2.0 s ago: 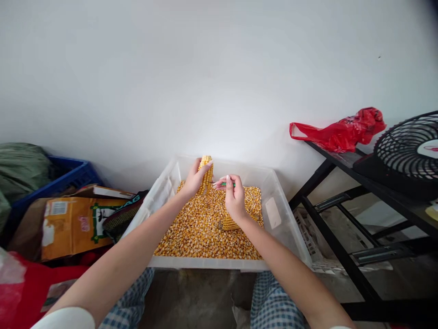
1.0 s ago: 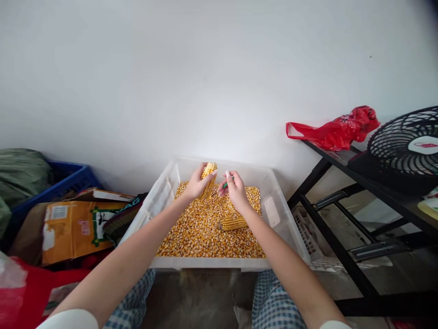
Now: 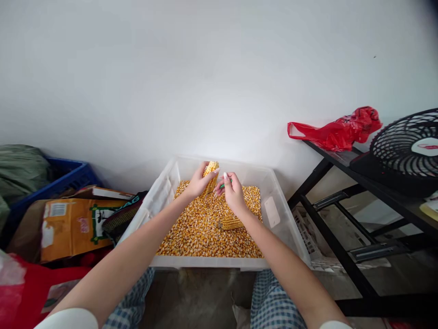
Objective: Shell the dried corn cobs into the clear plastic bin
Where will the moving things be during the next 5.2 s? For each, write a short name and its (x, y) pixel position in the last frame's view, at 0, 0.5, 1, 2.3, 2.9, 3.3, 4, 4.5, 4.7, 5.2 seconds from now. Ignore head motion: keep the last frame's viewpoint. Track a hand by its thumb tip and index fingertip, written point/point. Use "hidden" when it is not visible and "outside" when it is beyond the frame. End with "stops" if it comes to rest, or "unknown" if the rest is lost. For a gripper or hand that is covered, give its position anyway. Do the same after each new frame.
green-handled screwdriver: (222, 186) (226, 181) (218, 187) (224, 184) (224, 183) (227, 179) (222, 183) (226, 181) (228, 180) (231, 179)
left hand: (217, 171)/(216, 168) (211, 167)/(212, 168) (210, 165)/(210, 167) (214, 169)/(214, 169) (217, 172)/(217, 170) (214, 169)/(215, 170) (216, 170)/(215, 169) stops
right hand: (228, 175)/(223, 178) (233, 173)/(227, 175) (219, 188)/(214, 185) (230, 172)/(225, 175) (230, 173)/(225, 176) (232, 174)/(228, 174) (225, 178)/(222, 180) (231, 172)/(228, 175) (233, 171)/(229, 174) (237, 169)/(233, 172)

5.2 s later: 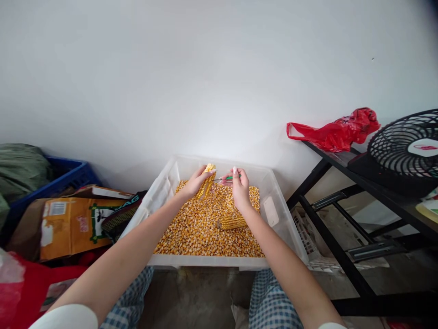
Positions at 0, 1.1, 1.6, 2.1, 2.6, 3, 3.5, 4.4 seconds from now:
right hand: (236, 169)/(231, 172) (226, 181)/(223, 180) (229, 176)/(225, 176) (232, 170)/(229, 174) (236, 169)/(232, 172) (230, 173)/(226, 175) (234, 170)/(230, 174) (237, 169)/(233, 173)

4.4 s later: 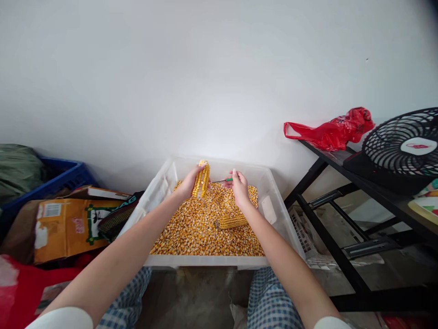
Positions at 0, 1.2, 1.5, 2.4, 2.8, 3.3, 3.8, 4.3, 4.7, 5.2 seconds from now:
left hand: (204, 166)/(209, 173) (211, 170)/(214, 175) (214, 174)/(215, 177) (213, 170)/(216, 174) (211, 170)/(215, 173) (214, 172)/(217, 177) unknown
right hand: (235, 169)/(230, 173) (226, 177)/(220, 174) (230, 173)/(224, 172) (237, 167)/(231, 169) (243, 166)/(237, 169) (235, 168)/(228, 170) (234, 169)/(228, 170) (233, 171)/(227, 170) (228, 174)/(223, 175) (228, 171)/(224, 175)

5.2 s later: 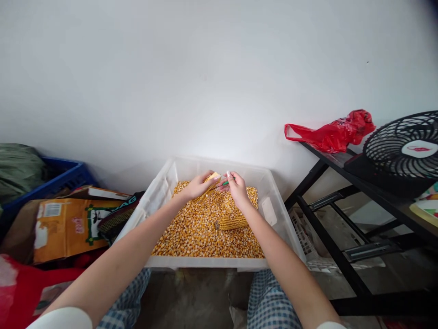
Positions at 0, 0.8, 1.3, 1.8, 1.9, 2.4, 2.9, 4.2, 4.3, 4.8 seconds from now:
green-handled screwdriver: (225, 184) (231, 177) (230, 179) (230, 183) (231, 183) (233, 178) (228, 180) (228, 181) (229, 176) (226, 181)
left hand: (218, 178)/(220, 179) (214, 173)/(218, 178) (215, 176)/(219, 181) (219, 184)/(220, 184) (219, 182)/(220, 184) (215, 173)/(218, 175) (217, 176)/(218, 181) (202, 164)/(209, 174) (205, 166)/(211, 175) (209, 167)/(211, 173)
right hand: (229, 172)/(225, 176) (239, 168)/(233, 170) (236, 171)/(231, 173) (237, 170)/(233, 173) (237, 170)/(233, 174) (241, 167)/(236, 171) (235, 171)/(230, 173) (231, 171)/(228, 174) (234, 170)/(232, 172) (227, 173)/(223, 171)

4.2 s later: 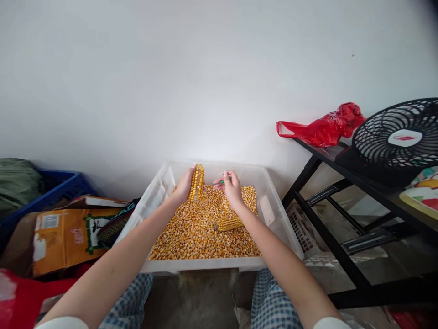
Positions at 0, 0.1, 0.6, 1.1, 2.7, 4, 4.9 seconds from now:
green-handled screwdriver: (222, 182) (223, 177) (220, 182) (213, 180) hidden hidden hidden
left hand: (196, 166)/(204, 176) (200, 168)/(206, 177) (203, 170)/(206, 174) (198, 167)/(202, 172) (186, 167)/(198, 174) unknown
right hand: (225, 172)/(223, 175) (227, 170)/(226, 172) (221, 174)/(217, 172) (216, 178)/(211, 175) (200, 189)/(200, 183) (203, 188)/(199, 186) (207, 186)/(199, 188)

